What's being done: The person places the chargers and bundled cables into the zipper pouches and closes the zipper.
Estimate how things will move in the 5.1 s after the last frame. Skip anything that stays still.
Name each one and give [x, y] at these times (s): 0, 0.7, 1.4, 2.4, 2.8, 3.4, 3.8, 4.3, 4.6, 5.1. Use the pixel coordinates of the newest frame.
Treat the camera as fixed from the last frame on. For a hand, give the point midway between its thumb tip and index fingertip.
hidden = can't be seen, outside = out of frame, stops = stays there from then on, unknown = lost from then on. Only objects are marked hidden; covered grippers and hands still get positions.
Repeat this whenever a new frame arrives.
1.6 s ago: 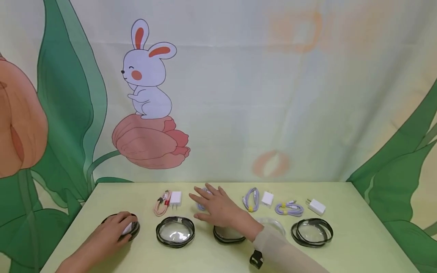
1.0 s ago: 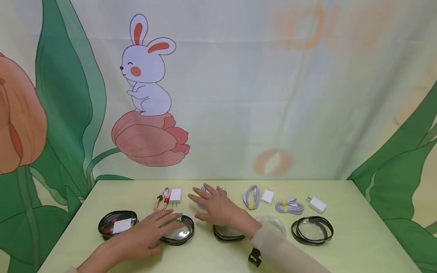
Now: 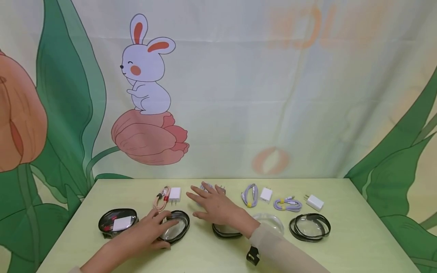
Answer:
clear zipper pouch with black trim: [173, 227] [171, 229] [168, 233] [166, 235] [165, 234] [160, 233] stops
left hand: [176, 223] [173, 223] [180, 222] [180, 223] [176, 220] [169, 221] stops

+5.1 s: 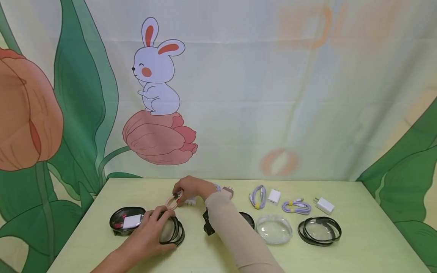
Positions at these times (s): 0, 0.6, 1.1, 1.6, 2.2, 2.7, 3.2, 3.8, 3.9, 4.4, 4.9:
clear zipper pouch with black trim: [169, 231] [169, 233] [169, 233] [169, 233] [170, 229] [170, 228] [170, 228] [173, 222] [174, 222] [173, 225] [177, 225]
bundled pink cable: [173, 201] [171, 202] [169, 196] [169, 189] [177, 187] [184, 192] [182, 198] [178, 212] [178, 212] [181, 220] [181, 223]
left hand: [177, 219] [177, 217] [178, 217] [178, 216] [178, 213] [179, 213] [179, 212] [177, 210] [178, 209] [177, 212] [180, 214]
right hand: [176, 192] [173, 193] [173, 188] [173, 183] [180, 181] [186, 185] [186, 190] [181, 203] [182, 204] [186, 210] [183, 208]

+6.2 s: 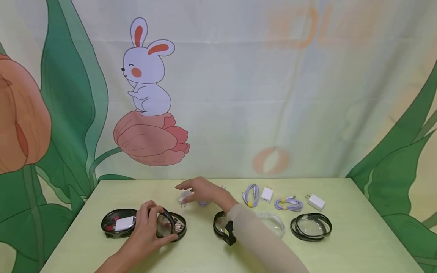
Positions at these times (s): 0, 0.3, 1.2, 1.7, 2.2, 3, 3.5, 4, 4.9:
white charger: [184, 196] [184, 196] [183, 196] [181, 197] [181, 197] [180, 195] [183, 197] [182, 204] [174, 215]
left hand: [171, 215] [172, 214] [172, 214] [173, 214] [175, 214] [178, 210] stops
right hand: [179, 189] [184, 188] [181, 193] [180, 192] [181, 194] [180, 192] [183, 193] [183, 198] [177, 206]

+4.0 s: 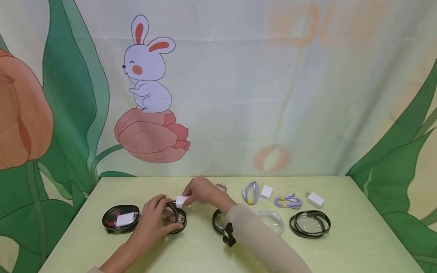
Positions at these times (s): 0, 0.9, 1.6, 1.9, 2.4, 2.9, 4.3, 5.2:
white charger: [182, 201] [174, 212] [170, 216] [172, 214] [174, 217] [176, 215] [176, 210] hidden
right hand: [183, 195] [177, 203] [177, 200] [179, 194] [184, 191] [185, 193] [188, 205] [185, 205]

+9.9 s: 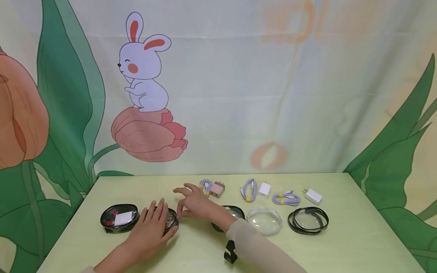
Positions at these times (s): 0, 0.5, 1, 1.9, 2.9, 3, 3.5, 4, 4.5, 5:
clear zipper pouch with black trim: [228, 218] [228, 218] [228, 218] [228, 218] [228, 218] [228, 218] [228, 218] [229, 219] [223, 218] [219, 219]
left hand: [173, 207] [173, 208] [170, 206] [169, 211] [182, 207] [186, 208] [204, 205] [224, 211] [217, 212] [218, 213]
right hand: [180, 207] [179, 207] [177, 208] [191, 197] [220, 192] [223, 192] [229, 190] stops

